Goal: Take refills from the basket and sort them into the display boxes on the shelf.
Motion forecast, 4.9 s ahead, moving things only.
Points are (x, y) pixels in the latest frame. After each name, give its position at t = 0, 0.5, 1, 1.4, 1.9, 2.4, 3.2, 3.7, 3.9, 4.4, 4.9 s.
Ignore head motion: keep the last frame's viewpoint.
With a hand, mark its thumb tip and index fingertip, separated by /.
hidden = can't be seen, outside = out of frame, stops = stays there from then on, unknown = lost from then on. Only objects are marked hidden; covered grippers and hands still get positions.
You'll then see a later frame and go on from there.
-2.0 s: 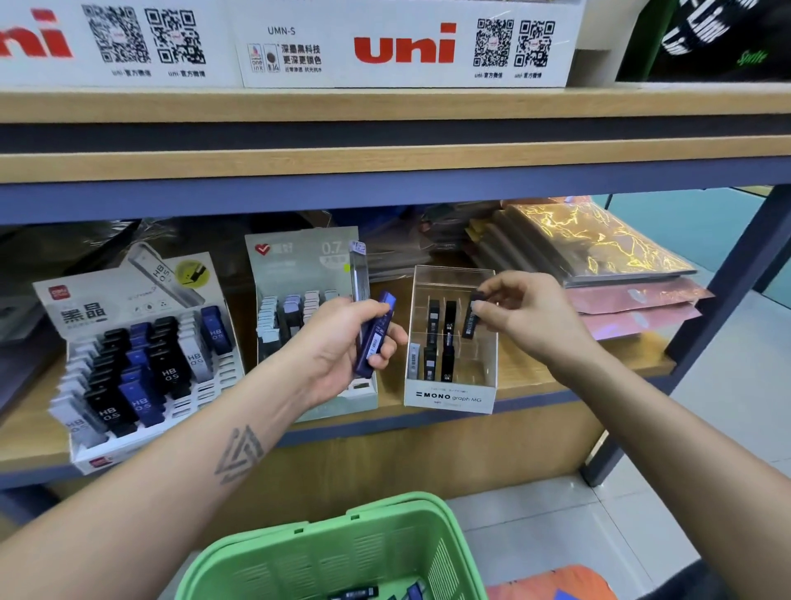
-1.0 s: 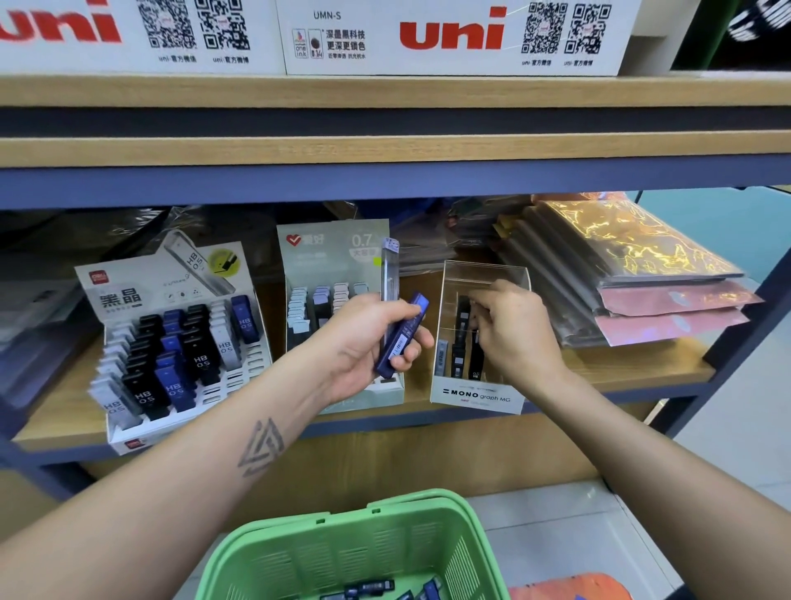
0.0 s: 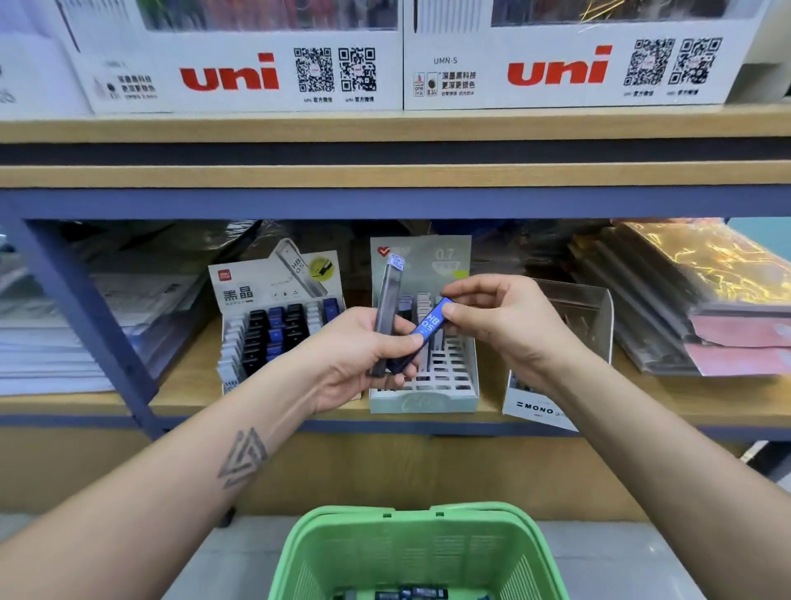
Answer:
blue HB refill case: (421, 333) (350, 330) (326, 326) (323, 326) (323, 332) (323, 323) (323, 308) stops
long grey refill case: (387, 309) (292, 296) (248, 308) (260, 309) (260, 307) (311, 324) (424, 321) (403, 331) (401, 335) (402, 335) (399, 343)
left hand: (420, 342)/(420, 345) (303, 327)/(312, 336) (252, 301)/(257, 312) (259, 300)/(271, 311) (262, 300)/(269, 312) (306, 319)/(324, 324) (391, 315)/(397, 315) (381, 324)/(397, 312) (378, 329)/(393, 316) (371, 327)/(394, 313) (371, 356)/(384, 352)
right hand: (445, 311)/(444, 298) (370, 305)/(361, 289) (350, 308)/(334, 309) (347, 306)/(333, 307) (343, 312)/(334, 310) (335, 290)/(329, 284) (437, 284)/(437, 276) (402, 301)/(404, 294) (401, 305)/(401, 303) (419, 306)/(401, 297) (417, 347)/(395, 343)

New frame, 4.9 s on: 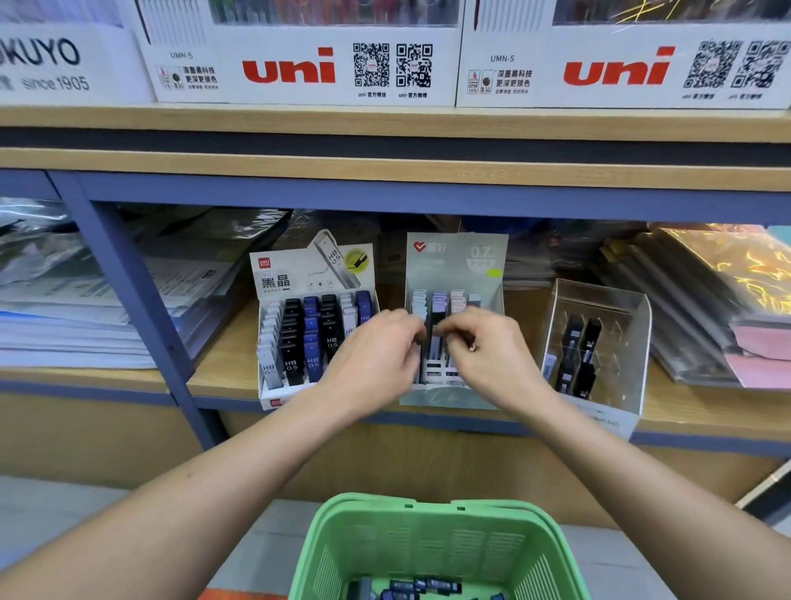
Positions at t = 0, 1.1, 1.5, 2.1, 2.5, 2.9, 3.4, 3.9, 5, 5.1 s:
left hand: (410, 348)/(421, 345) outside outside/(366, 595) outside outside outside outside outside outside outside
right hand: (455, 342)/(432, 336) outside/(484, 589) outside outside outside outside outside outside outside outside

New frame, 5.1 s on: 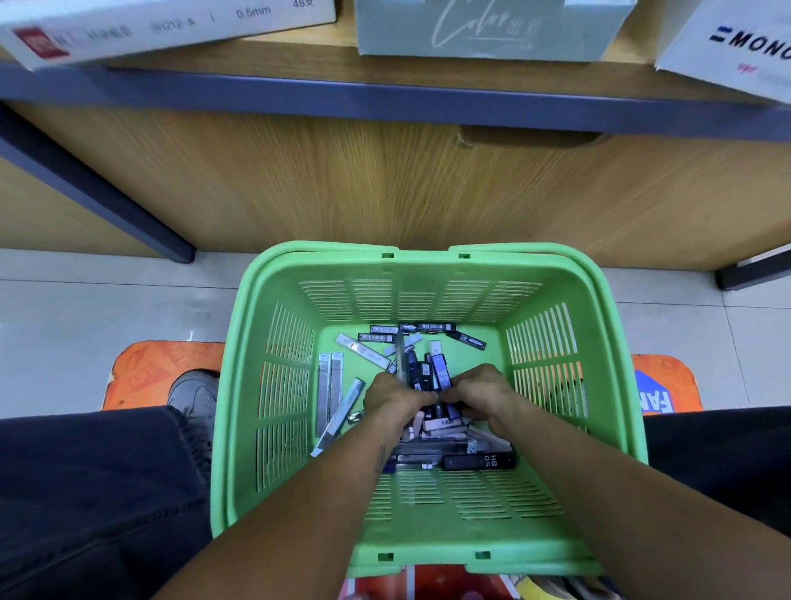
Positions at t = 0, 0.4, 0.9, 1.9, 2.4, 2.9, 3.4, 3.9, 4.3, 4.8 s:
bunch of refill cases: (420, 377) (421, 376) (404, 376) (388, 327) hidden hidden hidden hidden hidden hidden
blue HB refill case: hidden hidden hidden (466, 273) outside outside outside outside outside outside
small white refill case: hidden hidden hidden (434, 346) outside hidden outside outside hidden hidden
translucent HB refill case: hidden hidden hidden (434, 257) outside hidden hidden hidden hidden hidden
left hand: (437, 393)/(407, 392) (438, 390)/(417, 385) (441, 381)/(409, 369) (434, 346)/(419, 330) outside outside outside outside outside unknown
right hand: (443, 401)/(447, 397) (439, 408)/(430, 398) (423, 392)/(414, 381) (480, 314)/(445, 256) outside unknown

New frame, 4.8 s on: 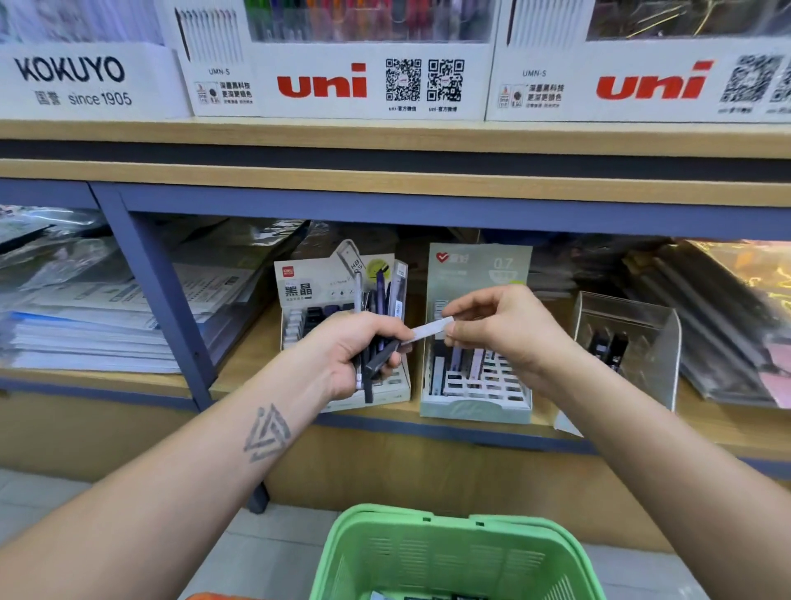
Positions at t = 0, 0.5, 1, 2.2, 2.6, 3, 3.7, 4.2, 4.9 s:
bunch of refill cases: (376, 328) (433, 334) (484, 335) (537, 367) (536, 369) (509, 362) (342, 323) (309, 325) (305, 326)
small white refill case: (428, 330) (491, 338) (540, 346) (634, 404) stops
translucent HB refill case: (397, 291) (454, 293) (513, 302) (567, 338) (573, 340) (558, 347) (440, 365) (375, 334) (368, 345)
small black refill case: (382, 356) (441, 363) (484, 376) (533, 409) (533, 413) (506, 405) (344, 350) (315, 348) (318, 348)
blue HB refill case: hidden hidden hidden hidden hidden (539, 337) (366, 290) (327, 292) (320, 290)
left hand: (412, 342)/(410, 341) (470, 346)/(465, 344) (524, 359)/(506, 342) (576, 398)/(554, 379) (580, 402)/(564, 386) (561, 385)/(548, 377) (373, 335)/(372, 333) (339, 335)/(335, 333) (337, 331)/(334, 328)
right hand: (449, 334)/(445, 319) (519, 328)/(515, 323) (567, 333)/(559, 324) (659, 398)/(641, 401) (602, 338)/(598, 316) (575, 329)/(571, 325) (442, 328)/(437, 326) (384, 322)/(382, 318) (377, 330)/(365, 321)

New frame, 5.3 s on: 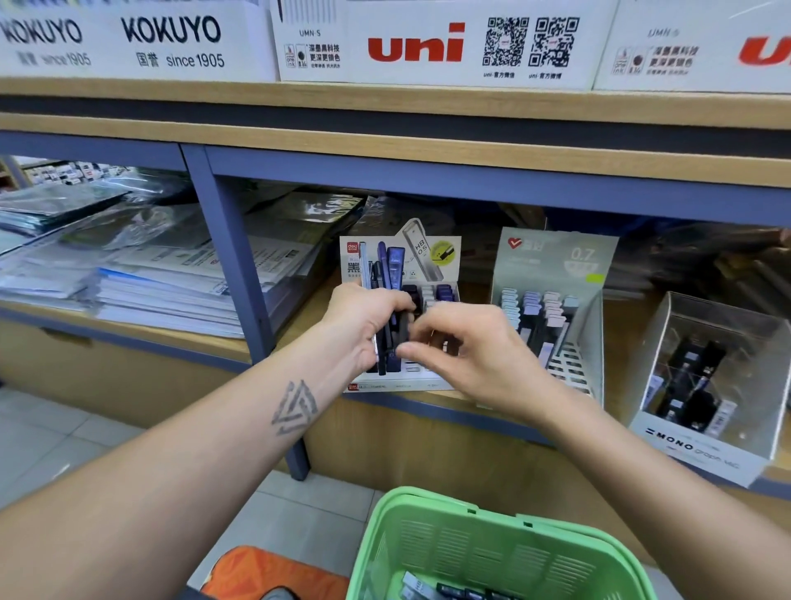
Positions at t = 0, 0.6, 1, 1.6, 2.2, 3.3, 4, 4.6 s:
bunch of refill cases: (383, 303) (404, 304) (439, 289) (554, 315) (622, 342) (636, 340) (606, 352) (508, 333)
small black refill case: (403, 329) (451, 324) (491, 322) (701, 344) (736, 353) (691, 319) stops
blue HB refill case: (395, 268) (444, 273) (517, 257) (770, 296) outside (785, 301) outside (746, 323)
blue HB refill case: hidden hidden hidden (568, 277) (639, 310) (650, 309) (629, 320) (533, 300)
left hand: (411, 310)/(403, 291) (438, 309)/(428, 305) (481, 302)/(465, 293) (602, 327)/(590, 328) (667, 360)/(650, 361) (676, 358)/(668, 358) (655, 363)/(649, 360) (553, 347)/(544, 345)
right hand: (404, 347)/(414, 338) (490, 331)/(482, 321) (515, 345)/(521, 326) (707, 333)/(705, 312) (762, 336)/(763, 323) (731, 308)/(709, 294) (703, 320)/(693, 301) (607, 302)/(598, 289)

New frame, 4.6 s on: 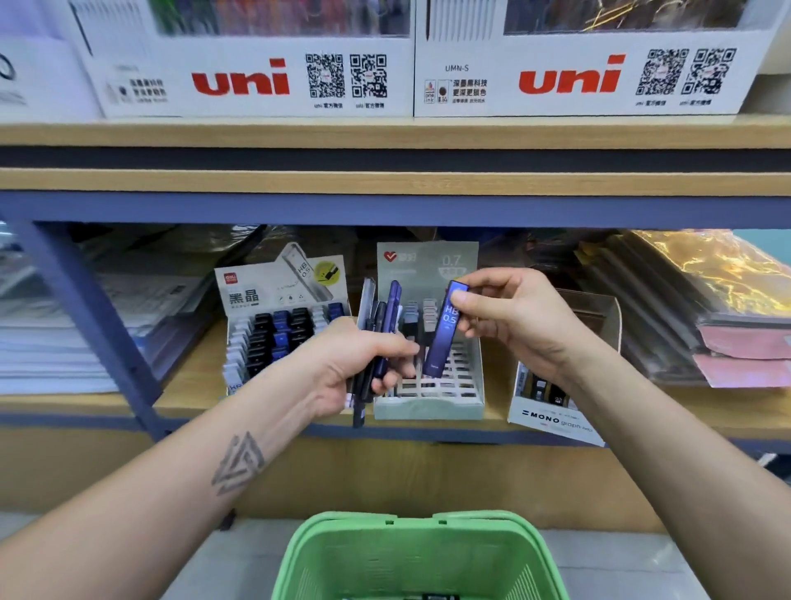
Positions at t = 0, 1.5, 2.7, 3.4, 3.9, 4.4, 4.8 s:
bunch of refill cases: (372, 346) (248, 351) (274, 371) (262, 359) (253, 351) stops
blue HB refill case: (445, 329) (272, 347) (240, 344) (240, 344) hidden hidden hidden
blue HB refill case: (391, 312) (258, 328) (321, 339) (312, 334) (334, 345) stops
left hand: (413, 353)/(406, 352) (280, 326)/(269, 348) (316, 347)/(323, 365) (294, 345)/(290, 344) (285, 341)/(288, 341) stops
right hand: (452, 305)/(447, 293) (356, 327)/(336, 324) (343, 310)/(342, 303) (336, 313)/(336, 298) (351, 325)/(339, 324) (360, 324)/(332, 324) (359, 328)/(341, 327)

